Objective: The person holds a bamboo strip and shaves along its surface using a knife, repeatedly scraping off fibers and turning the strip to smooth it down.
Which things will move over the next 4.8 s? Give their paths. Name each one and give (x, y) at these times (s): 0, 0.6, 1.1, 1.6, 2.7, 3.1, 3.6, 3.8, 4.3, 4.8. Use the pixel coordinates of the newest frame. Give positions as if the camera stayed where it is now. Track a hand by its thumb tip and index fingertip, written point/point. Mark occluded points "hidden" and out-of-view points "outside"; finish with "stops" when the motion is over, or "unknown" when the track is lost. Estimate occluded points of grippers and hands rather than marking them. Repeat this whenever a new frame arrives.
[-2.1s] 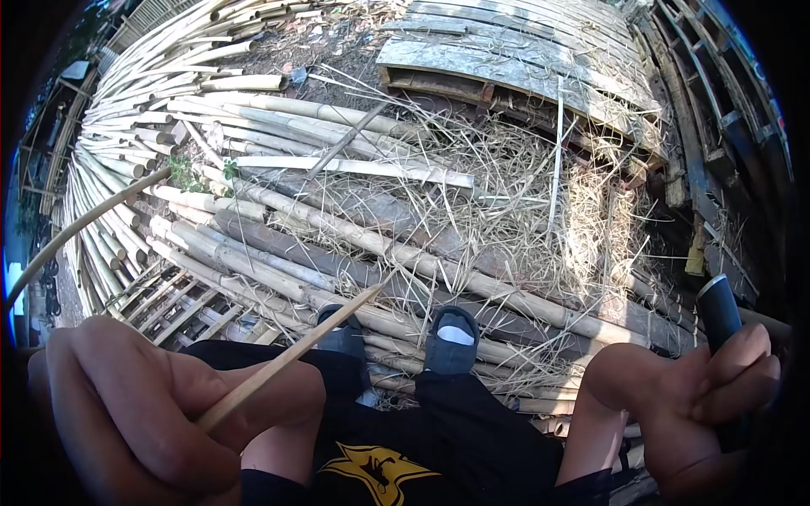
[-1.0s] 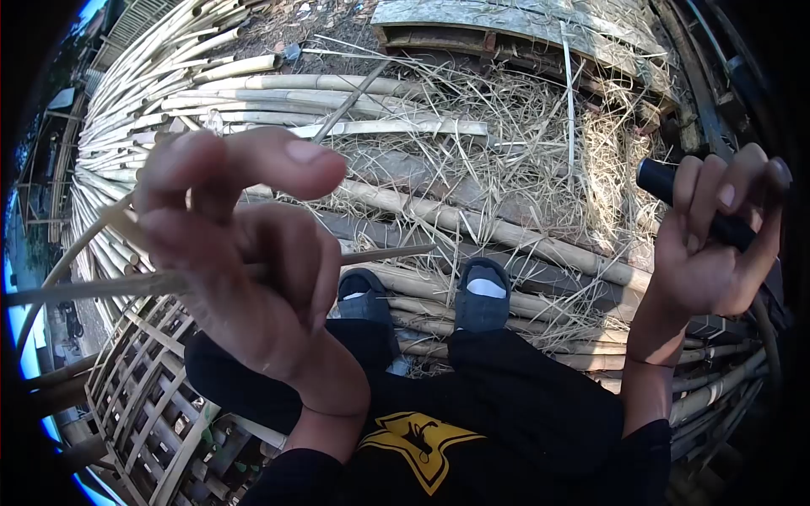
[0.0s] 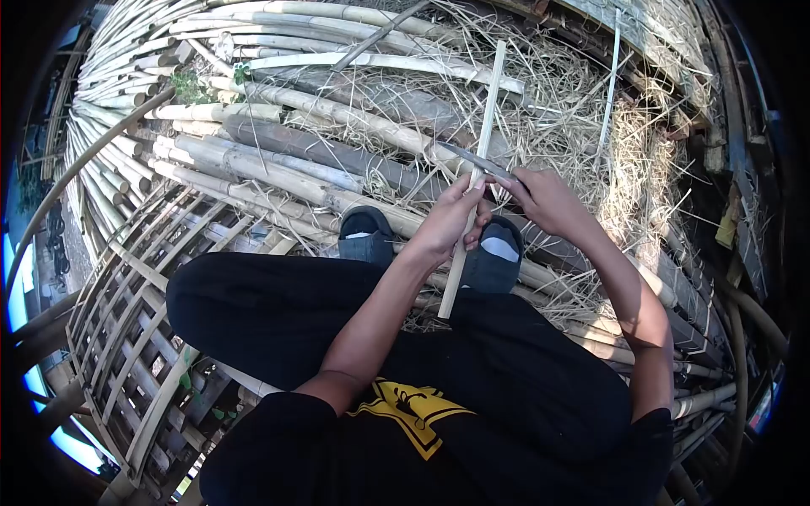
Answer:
flat bamboo strip: (477, 177) (481, 194) (494, 194) (485, 182) (482, 180) (497, 182) (506, 193) (484, 186) (491, 202) (477, 193)
knife with black handle: (499, 173) (501, 192) (627, 120) (510, 187) (517, 163) (632, 133) (564, 135) (533, 144) (582, 124) (505, 191)
left hand: (482, 185)/(496, 186) (489, 202)/(490, 210) (495, 208)/(496, 218) (476, 188)/(484, 209) (477, 190)/(483, 211) (490, 196)/(497, 218) (503, 200)/(511, 213) (487, 191)/(494, 206) (493, 204)/(493, 225) (484, 191)/(484, 210)
right hand: (506, 181)/(517, 187) (511, 195)/(521, 197) (620, 121)/(624, 138) (512, 188)/(522, 192) (535, 154)/(543, 161) (632, 128)/(621, 149) (542, 132)/(546, 152) (528, 151)/(534, 167) (585, 130)/(587, 148) (510, 198)/(521, 202)

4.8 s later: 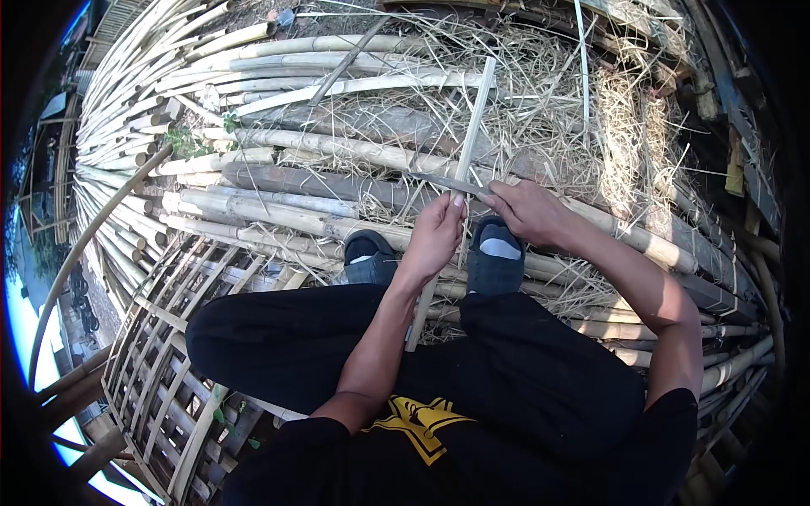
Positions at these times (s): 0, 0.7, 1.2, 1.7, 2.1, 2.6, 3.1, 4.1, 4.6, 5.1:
flat bamboo strip: (456, 200) (452, 201) (457, 200) (460, 201) (453, 210) (463, 209) (464, 214) (457, 208) stops
knife with black handle: (485, 192) (622, 86) (495, 179) (554, 116) (502, 155) (597, 83) (517, 141) (606, 95) (501, 167) (577, 131)
right hand: (490, 198)/(505, 199) (613, 83)/(620, 100) (493, 182)/(507, 180) (561, 121)/(570, 140) (507, 158)/(521, 163) (595, 81)/(599, 103) (521, 140)/(537, 149) (601, 96)/(601, 119) (502, 170)/(515, 167) (566, 124)/(565, 148)

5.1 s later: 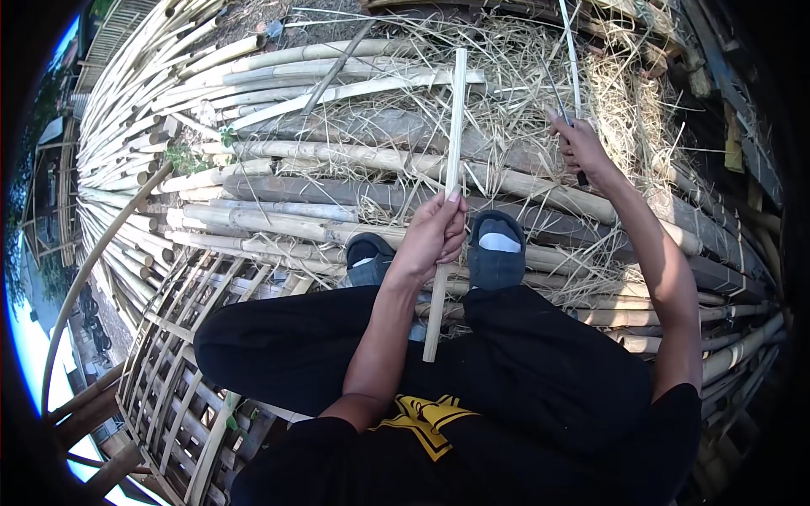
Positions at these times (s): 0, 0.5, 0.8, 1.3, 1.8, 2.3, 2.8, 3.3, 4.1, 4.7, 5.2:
flat bamboo strip: (451, 202) (485, 189) (459, 189) (456, 184) (459, 175) (457, 179) (452, 187) (462, 179) (471, 201) (454, 193) (460, 214)
knife with black handle: (566, 118) (531, 115) (499, 156) (477, 194) (559, 96) (482, 185) (502, 143) (492, 159) (559, 96) (496, 127) (546, 117)
left hand: (454, 194)/(464, 210) (483, 209)/(491, 223) (465, 198)/(472, 212) (472, 204)/(470, 207) (471, 203)/(468, 212) (454, 194)/(464, 210) (457, 196)/(464, 212) (461, 197)/(467, 215) (471, 211)/(473, 225) (459, 196)/(463, 209) (462, 212)/(458, 226)
right hand: (553, 112)/(555, 136) (503, 118)/(515, 134) (493, 162)/(509, 167) (479, 199)/(492, 200) (552, 102)/(566, 129) (486, 191)/(505, 195) (512, 134)/(527, 142) (497, 157)/(518, 167) (548, 88)/(554, 114) (494, 131)/(507, 155) (546, 123)/(556, 139)

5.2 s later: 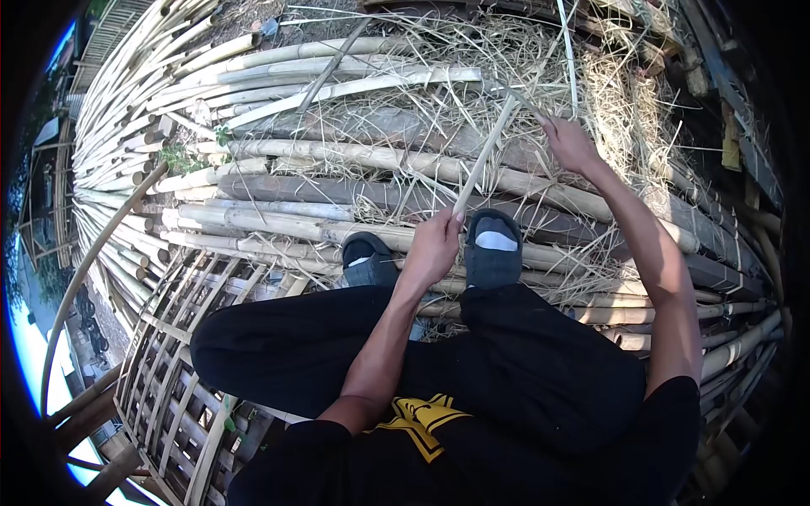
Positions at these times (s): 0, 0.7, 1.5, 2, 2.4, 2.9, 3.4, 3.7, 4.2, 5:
flat bamboo strip: (457, 213) (447, 194) (453, 196) (461, 199) (455, 203) (460, 198) (465, 204) (457, 200) (452, 201) (449, 201)
knife with black handle: (543, 115) (489, 179) (499, 161) (551, 111) (506, 150) (555, 103) (554, 98) (547, 116) (520, 124) (507, 148)
right hand: (543, 122)/(553, 137) (501, 166)/(513, 172) (499, 166)/(512, 167) (556, 118)/(567, 140) (511, 156)/(525, 157) (555, 109)/(568, 130) (556, 100)/(568, 123) (548, 120)/(561, 144) (524, 128)/(541, 139) (514, 143)/(532, 159)

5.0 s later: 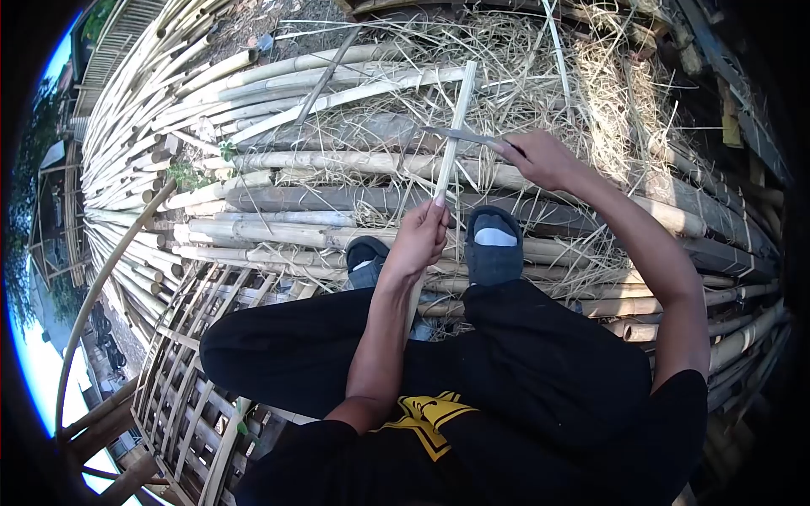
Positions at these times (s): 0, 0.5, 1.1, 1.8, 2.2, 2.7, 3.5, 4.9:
knife with black handle: (495, 143) (531, 98) (490, 156) (479, 163) (603, 70) (506, 126) (493, 142) (487, 158)
right hand: (500, 137)/(522, 152) (528, 97)/(547, 111) (487, 156)/(505, 160) (480, 164)/(501, 169) (595, 68)/(608, 96) (504, 128)/(524, 136) (494, 146)/(515, 155) (486, 161)/(508, 167)

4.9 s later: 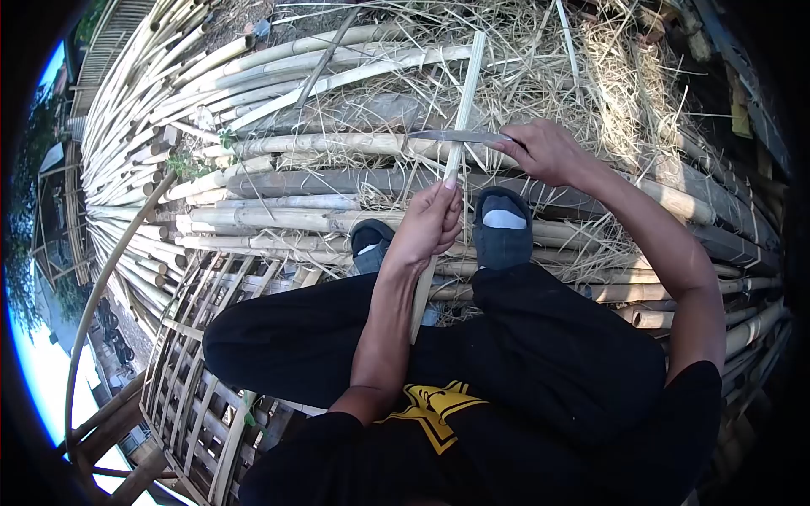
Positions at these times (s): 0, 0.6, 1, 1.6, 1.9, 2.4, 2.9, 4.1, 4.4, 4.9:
flat bamboo strip: (451, 181) (438, 169) (411, 178) (455, 147) (449, 147) (449, 149) (405, 171) (429, 165) (432, 184) (434, 196)
knife with black handle: (496, 138) (546, 117) (472, 195) (506, 164) (503, 162) (502, 163) (499, 149) (491, 126) (481, 143) (490, 117)
left hand: (453, 177)/(455, 205) (441, 167)/(454, 182) (399, 158)/(415, 156) outside (367, 465)/(387, 471) outside (408, 186)/(390, 162) (442, 149)/(456, 156) (445, 153)/(458, 160) (451, 162)/(456, 174)
right hand: (495, 140)/(517, 147) (528, 116)/(544, 139) (458, 220)/(465, 220) (496, 186)/(504, 185) (492, 186)/(501, 183) (494, 187)/(499, 183) (501, 174)/(513, 168) (485, 126)/(510, 134) (488, 155)/(502, 155) (508, 118)/(518, 120)

